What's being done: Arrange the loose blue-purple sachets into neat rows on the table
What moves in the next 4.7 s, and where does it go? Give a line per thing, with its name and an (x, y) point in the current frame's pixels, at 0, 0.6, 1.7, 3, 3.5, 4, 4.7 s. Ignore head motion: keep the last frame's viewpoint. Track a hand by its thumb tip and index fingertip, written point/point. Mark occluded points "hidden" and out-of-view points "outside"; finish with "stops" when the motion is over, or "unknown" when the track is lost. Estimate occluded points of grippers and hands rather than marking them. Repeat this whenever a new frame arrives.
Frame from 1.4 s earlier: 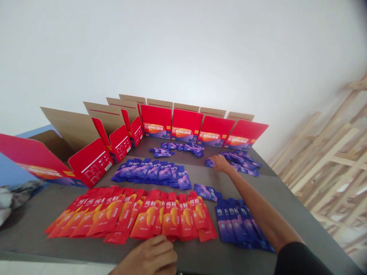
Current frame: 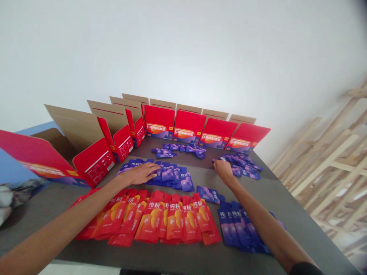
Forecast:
blue-purple sachet: (216, 163) (162, 175) (166, 174) hidden hidden hidden hidden
blue-purple sachet: (236, 172) (236, 172) (236, 169) (177, 165) (178, 164) (180, 157) (158, 169)
left hand: (156, 174)/(160, 170) (152, 170)/(157, 167) (155, 172)/(160, 173) (158, 180)/(161, 176) (161, 180)/(164, 174) (161, 157)/(160, 161) (153, 169)/(140, 172)
right hand: (213, 163)/(214, 165) (163, 178)/(159, 176) (232, 170)/(236, 171) (178, 165)/(177, 167) (178, 166)/(178, 168) (179, 157)/(182, 161) (162, 171)/(161, 169)

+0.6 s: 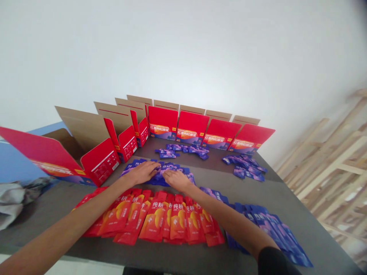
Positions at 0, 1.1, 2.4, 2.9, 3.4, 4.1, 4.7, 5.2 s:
blue-purple sachet: (239, 173) (239, 171) (180, 165) (181, 165) (184, 157) (161, 170) stops
left hand: (155, 171)/(160, 167) (158, 173)/(163, 173) (161, 181)/(164, 176) (164, 181)/(168, 175) (164, 158)/(164, 161) (156, 169)/(144, 172) (157, 170)/(146, 171) (153, 169)/(145, 171)
right hand: (166, 179)/(162, 176) (236, 171)/(239, 173) (181, 166)/(181, 167) (181, 167)/(181, 168) (182, 158)/(185, 161) (166, 171)/(164, 170) stops

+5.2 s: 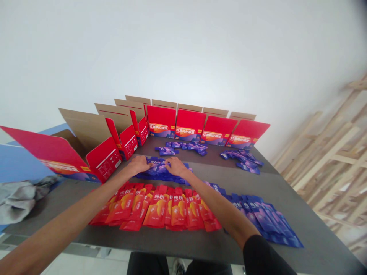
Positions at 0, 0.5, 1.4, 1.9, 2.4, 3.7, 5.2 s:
blue-purple sachet: (216, 189) (216, 189) (216, 189) (216, 189) (216, 189) (216, 189) (210, 171)
blue-purple sachet: (227, 155) (227, 155) (227, 155) (226, 154) (226, 150) (222, 167) (233, 170)
right hand: (166, 166)/(165, 164) (166, 165)/(166, 163) (237, 162)/(241, 159) (223, 155)/(224, 154) (224, 151)/(224, 151) (222, 176)/(215, 161) (223, 168)/(228, 168)

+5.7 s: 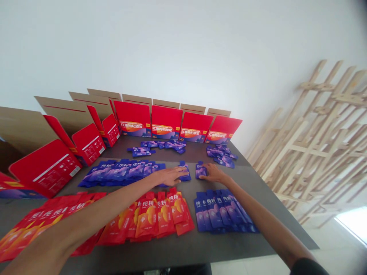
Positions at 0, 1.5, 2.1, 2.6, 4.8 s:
blue-purple sachet: (201, 170) (189, 175) stops
blue-purple sachet: (220, 160) (223, 160) (197, 172) (193, 175) (193, 175)
blue-purple sachet: (228, 163) (228, 163) (228, 163) (220, 161) (202, 175)
left hand: (178, 182)/(187, 175) (182, 187)/(191, 180) (181, 188)/(191, 181) (183, 188)/(194, 179) (158, 193)/(168, 172)
right hand: (199, 177)/(200, 166) (222, 163)/(224, 158) (196, 176)/(199, 170) (215, 162)/(218, 159) unknown

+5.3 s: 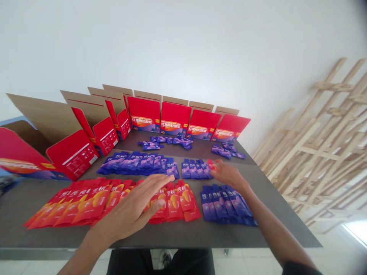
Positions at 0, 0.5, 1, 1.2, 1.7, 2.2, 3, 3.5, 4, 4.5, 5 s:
red-orange sachet: (212, 166) (175, 192) (178, 194) (179, 194) (185, 197) stops
blue-purple sachet: hidden hidden hidden hidden (220, 153) (221, 152) (223, 160) (213, 170) stops
blue-purple sachet: hidden hidden hidden hidden hidden hidden (218, 150) (218, 150) (216, 150) (219, 159) (221, 170)
left hand: (163, 201)/(172, 179) (159, 214)/(169, 189) (157, 214)/(167, 185) (158, 215)/(168, 186) (179, 208)/(190, 198) (201, 180)/(207, 171) (203, 178)/(210, 173) (204, 179)/(211, 171) (204, 180)/(212, 174) stops
right hand: (211, 171)/(216, 163) (174, 199)/(180, 187) (174, 199)/(182, 192) (175, 198)/(183, 191) (211, 167)/(216, 168) (222, 157)/(224, 152) (225, 164)/(223, 162) (218, 177)/(215, 176) (219, 152)/(219, 150) (225, 167)/(222, 166) (227, 174)/(223, 172)

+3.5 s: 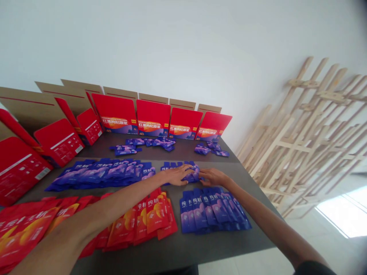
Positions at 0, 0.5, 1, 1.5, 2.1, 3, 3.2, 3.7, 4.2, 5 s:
blue-purple sachet: (201, 150) (200, 150) (203, 161) (204, 173) stops
blue-purple sachet: (222, 154) (222, 154) (222, 154) (222, 154) (222, 154) (210, 171) stops
blue-purple sachet: hidden hidden (216, 148) (216, 148) (216, 148) (216, 148) (216, 148) (217, 149) (218, 152) (174, 165)
left hand: (186, 183)/(194, 174) (187, 184)/(195, 177) (188, 184)/(196, 178) (188, 184)/(196, 178) (188, 176)/(190, 170) (181, 175)/(182, 168) (180, 175)/(181, 167) (177, 170)/(176, 164) (174, 164)/(174, 163) (168, 159)/(171, 158)
right hand: (202, 180)/(199, 179) (203, 152)/(203, 150) (209, 168)/(207, 167) (211, 175)/(208, 174) (225, 160)/(223, 153) (207, 173)/(208, 165) (207, 172)/(208, 165) (214, 154)/(218, 149) (216, 156)/(223, 153) (173, 170)/(179, 155)

